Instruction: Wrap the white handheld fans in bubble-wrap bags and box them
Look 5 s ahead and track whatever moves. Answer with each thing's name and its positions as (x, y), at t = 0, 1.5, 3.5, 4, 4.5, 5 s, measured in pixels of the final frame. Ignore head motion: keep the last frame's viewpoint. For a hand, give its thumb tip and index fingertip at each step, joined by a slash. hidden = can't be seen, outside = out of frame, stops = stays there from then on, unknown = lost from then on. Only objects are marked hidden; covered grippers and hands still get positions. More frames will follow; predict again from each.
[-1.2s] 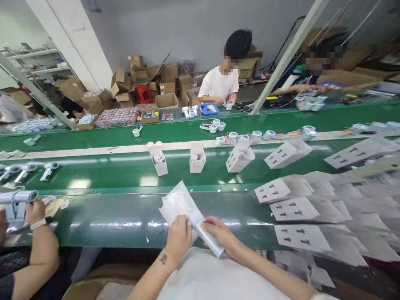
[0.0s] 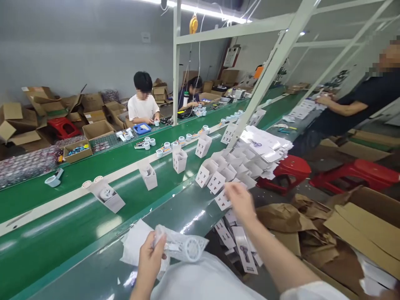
white handheld fan: (183, 247) (177, 212) hidden hidden hidden hidden
bubble-wrap bag: (179, 246) (178, 210) hidden hidden hidden hidden
white fan box: (225, 198) (175, 221) (97, 204) stops
left hand: (165, 234)/(165, 239) (178, 218)/(181, 217) unknown
right hand: (220, 191)/(222, 196) (177, 222)/(172, 214) (93, 298)/(100, 279) outside outside (102, 287)/(108, 282)

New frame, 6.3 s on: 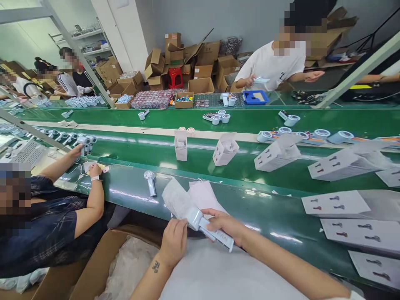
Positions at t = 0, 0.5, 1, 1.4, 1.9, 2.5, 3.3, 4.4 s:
white handheld fan: (209, 228) (223, 232) (236, 239) (249, 246) (258, 249) (256, 219) (211, 199) (267, 193)
bubble-wrap bag: (179, 200) (192, 199) (217, 205) (237, 219) (261, 240) (267, 221) (218, 199) (276, 194)
white fan box: (334, 204) (334, 204) (334, 204) (334, 204) (334, 204) (351, 197) (257, 194) hidden
left hand: (186, 226)/(191, 222) (209, 229)/(214, 228) (222, 222)/(221, 217) (235, 227)/(229, 221) (247, 248)/(245, 245) (262, 216)/(252, 217) (207, 190)/(203, 194) (270, 194)/(276, 196)
right hand: (207, 230)/(199, 215) (217, 223)/(216, 213) unknown

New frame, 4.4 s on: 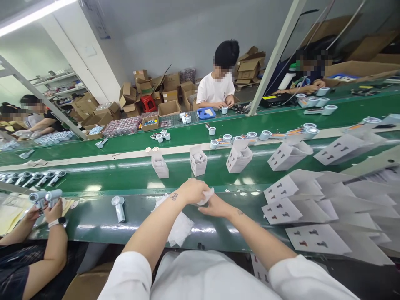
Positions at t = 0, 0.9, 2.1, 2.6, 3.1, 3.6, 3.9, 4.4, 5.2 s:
white fan box: hidden (197, 197) (141, 172) (135, 168) (140, 165) stops
white handheld fan: (119, 208) (119, 208) (119, 208) (118, 207) (154, 196) (200, 230) (189, 235) (191, 239) (187, 240)
bubble-wrap bag: hidden hidden hidden hidden (159, 217) (172, 215) (172, 212) (170, 215) (186, 220)
left hand: (201, 196)/(205, 197) (193, 201)/(197, 191) (114, 220)/(114, 221) (125, 212)/(125, 215) (156, 208)/(161, 208) (177, 229)/(182, 230) (173, 222)/(173, 225) (174, 228)/(173, 229) (163, 215)/(174, 214)

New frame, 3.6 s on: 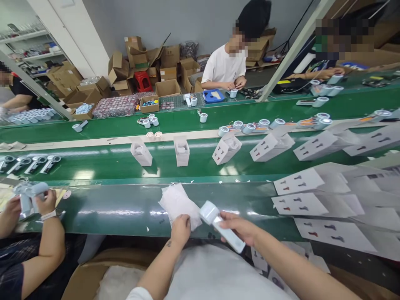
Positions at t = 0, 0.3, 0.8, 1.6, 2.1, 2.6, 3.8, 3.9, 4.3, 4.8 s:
white handheld fan: (221, 226) (211, 232) (211, 236) (210, 239) (210, 239) (201, 233) (209, 233) (214, 235) (213, 232) (210, 240)
bubble-wrap bag: (181, 206) (186, 205) (183, 208) (208, 216) (189, 216) (184, 204) (184, 207) (186, 207) (196, 200) (216, 227)
left hand: (188, 220)/(192, 221) (188, 216)/(187, 219) (189, 222)/(188, 223) (181, 211)/(190, 208) (186, 219)/(182, 220) (180, 211)/(179, 212) (195, 229)/(194, 221) (200, 232)/(197, 222) (195, 220)/(199, 222) (200, 226)/(207, 226)
right hand: (219, 225)/(213, 217) (210, 234)/(200, 219) (206, 232)/(199, 217) (208, 231)/(197, 217) (207, 233)/(198, 221) (198, 225)/(194, 216) (204, 219)/(207, 214) (207, 221)/(211, 216) (211, 218)/(215, 218) (222, 237)/(231, 245)

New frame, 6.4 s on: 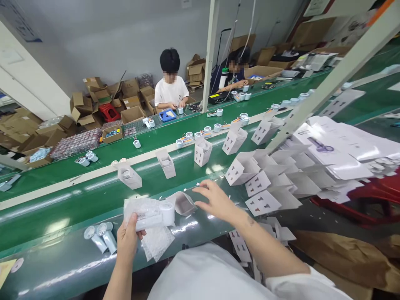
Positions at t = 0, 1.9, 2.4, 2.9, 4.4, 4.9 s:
white fan box: (184, 203) hidden hidden (156, 205) (119, 179) (119, 179)
white handheld fan: (107, 237) (107, 237) (107, 237) (107, 237) (158, 204) (173, 247)
bubble-wrap bag: hidden (153, 222) (153, 222) (153, 222) (165, 230) (159, 226)

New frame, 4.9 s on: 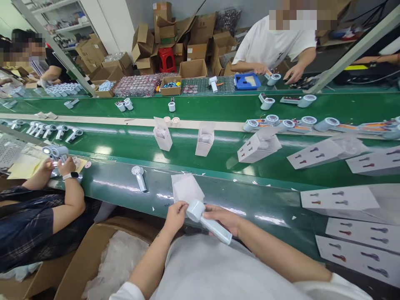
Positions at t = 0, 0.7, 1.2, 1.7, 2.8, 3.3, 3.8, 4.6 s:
white handheld fan: (208, 222) (203, 208) (207, 211) (227, 211) (220, 197) (230, 202) (218, 196) hidden
bubble-wrap bag: (189, 193) (195, 203) (202, 211) (215, 207) (213, 192) (221, 196) (214, 192) hidden
white fan box: (358, 258) (358, 258) (358, 258) (358, 258) (221, 196) (232, 203) (222, 195) (142, 135)
left hand: (186, 205)/(189, 208) (190, 203)/(194, 207) (210, 209)/(210, 208) (234, 208)/(229, 206) (221, 208)/(225, 206) (238, 221)/(241, 211) (218, 211)/(217, 201) (146, 184)/(145, 185)
right hand: (205, 218)/(200, 211) (204, 203)/(209, 207) (215, 215)/(216, 212) outside (236, 211)/(232, 186) (243, 223)/(236, 193) (226, 206)/(222, 183) (144, 143)/(145, 128)

